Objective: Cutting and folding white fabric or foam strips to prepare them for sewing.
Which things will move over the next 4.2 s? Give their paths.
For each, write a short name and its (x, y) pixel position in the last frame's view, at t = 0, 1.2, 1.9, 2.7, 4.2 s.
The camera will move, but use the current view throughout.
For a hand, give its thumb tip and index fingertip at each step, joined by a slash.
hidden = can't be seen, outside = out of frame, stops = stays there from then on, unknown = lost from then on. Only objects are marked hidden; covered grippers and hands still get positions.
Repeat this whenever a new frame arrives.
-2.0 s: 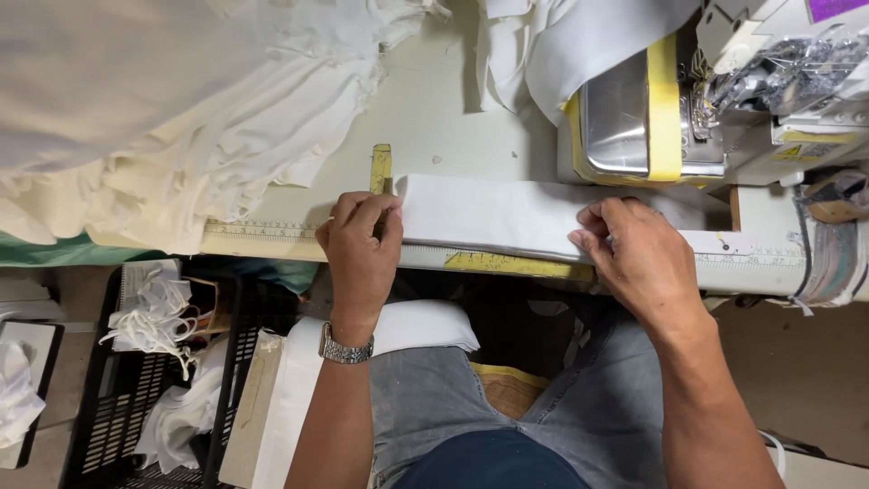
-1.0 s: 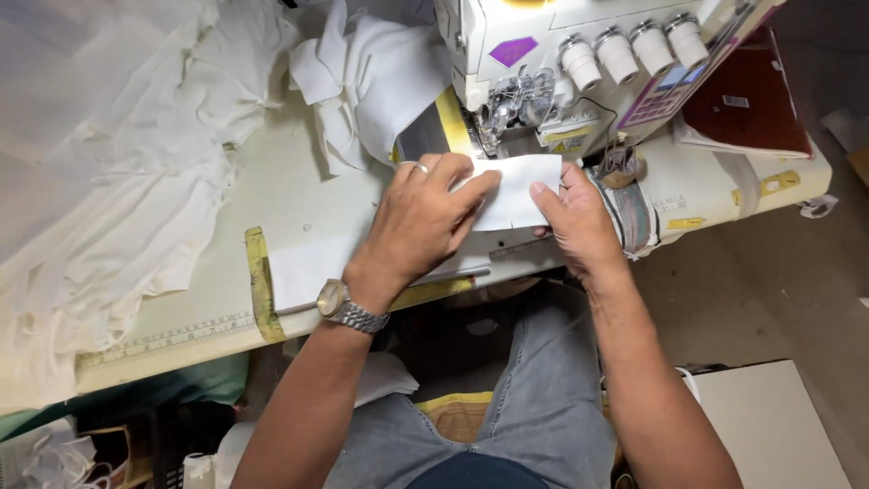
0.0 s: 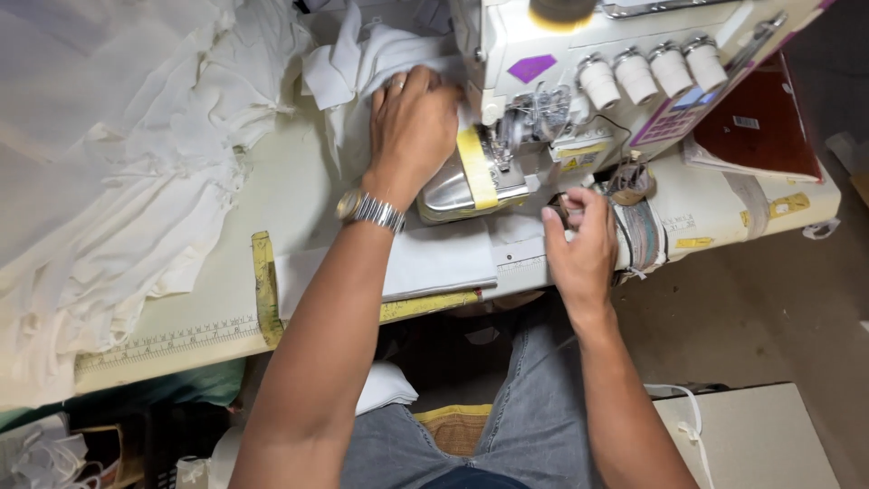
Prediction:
white fabric strip: (401, 265) (401, 265) (380, 262) (441, 196) (489, 186)
left hand: (448, 104)/(457, 110) (278, 277)/(281, 273) (279, 277)/(282, 263) (330, 157)/(336, 136) (484, 169)/(488, 159)
right hand: (549, 213)/(570, 196) (449, 264)/(454, 253) (448, 262)/(451, 240) (532, 216)/(539, 201) (541, 176)/(547, 163)

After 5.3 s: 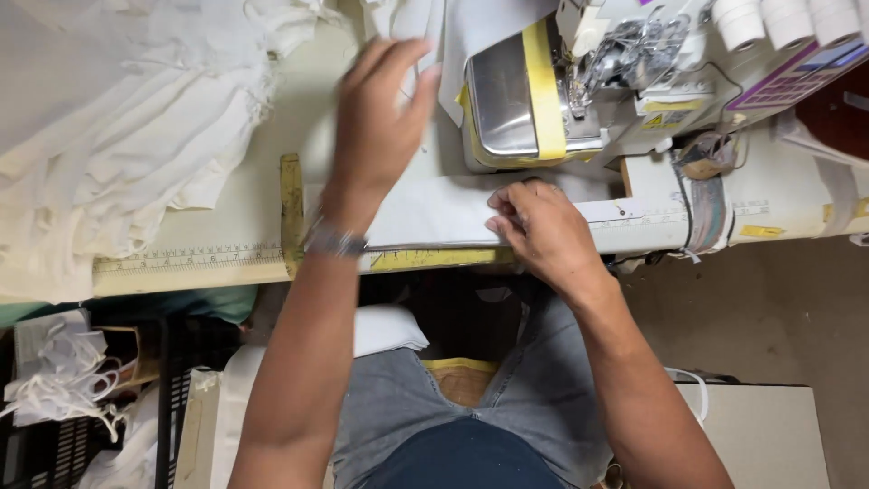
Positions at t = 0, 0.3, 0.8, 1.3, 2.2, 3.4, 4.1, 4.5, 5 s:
white fabric strip: (428, 212) (428, 212) (419, 212) (475, 211) (554, 132) (483, 21) stops
white fabric strip: hidden hidden hidden (385, 211) (385, 211) (385, 211) (409, 216) (462, 227) (540, 166)
left hand: (432, 69)/(431, 42) (305, 222)/(288, 210) (299, 220)/(300, 208) (433, 257)/(449, 242) (567, 126)/(567, 117) (417, 206)/(416, 187) (305, 218)/(309, 206) (427, 285)/(443, 274) (514, 137)/(524, 131)
right hand: (495, 223)/(499, 209) (492, 235)/(496, 212) (489, 219)/(495, 207) (526, 219)/(521, 203) (622, 135)/(632, 122) (513, 233)/(517, 203) (498, 219)/(505, 206) (497, 223)/(496, 187) (609, 153)/(617, 137)

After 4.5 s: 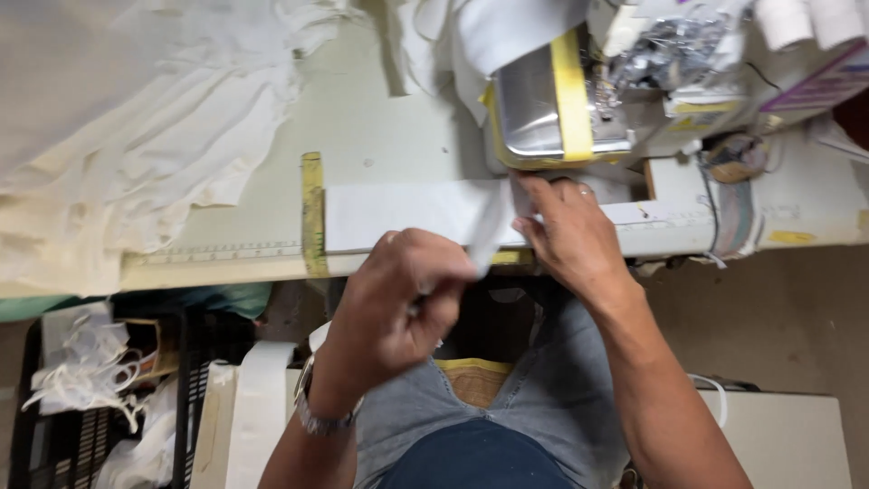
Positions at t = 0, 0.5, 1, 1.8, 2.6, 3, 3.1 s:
white fabric strip: (492, 228) (572, 168) (638, 202) (591, 138) (533, 30) outside outside
left hand: (458, 285)/(475, 276) (545, 138)/(555, 133) (612, 192)/(637, 133) (580, 99)/(584, 109) (566, 84)/(571, 81) outside outside
right hand: (520, 225)/(520, 188) (639, 155)/(647, 139) (680, 181)/(686, 158) (658, 130)/(656, 123) (635, 139)/(671, 128) (649, 245)/(666, 221) (654, 265)/(668, 244)

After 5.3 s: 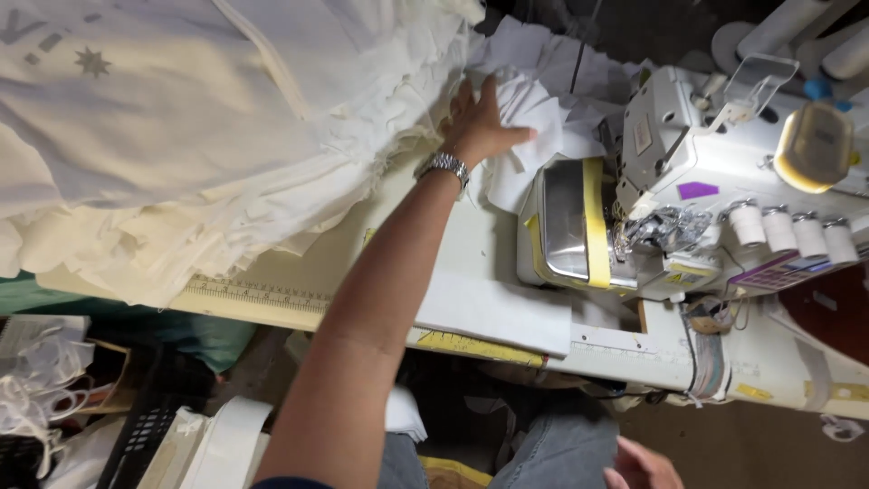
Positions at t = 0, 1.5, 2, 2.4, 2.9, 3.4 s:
bunch of white fabric strips: (513, 129) (442, 197) (453, 145) (525, 364) outside hidden
left hand: (535, 136)/(491, 72) (440, 187)/(405, 184) (429, 133)/(414, 114) (579, 488)/(542, 396) outside (373, 353)/(377, 337)
right hand: (604, 471)/(618, 438) (404, 150)/(454, 148) (431, 117)/(470, 122) (587, 422)/(584, 399) outside (695, 410)/(718, 387)

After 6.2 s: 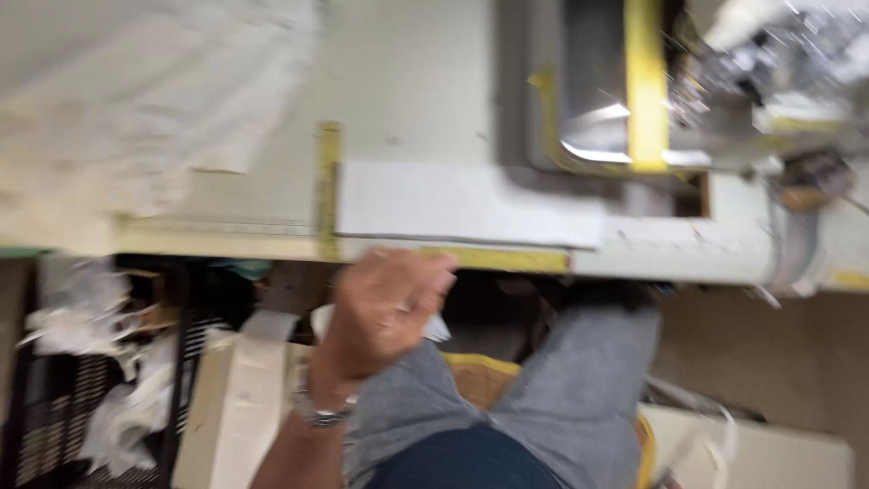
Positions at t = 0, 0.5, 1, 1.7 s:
black-handled scissors: hidden hidden (629, 367) (566, 352)
left hand: (444, 280)/(453, 269) (520, 373)/(544, 350) (271, 347)/(271, 309) (520, 248)/(530, 232)

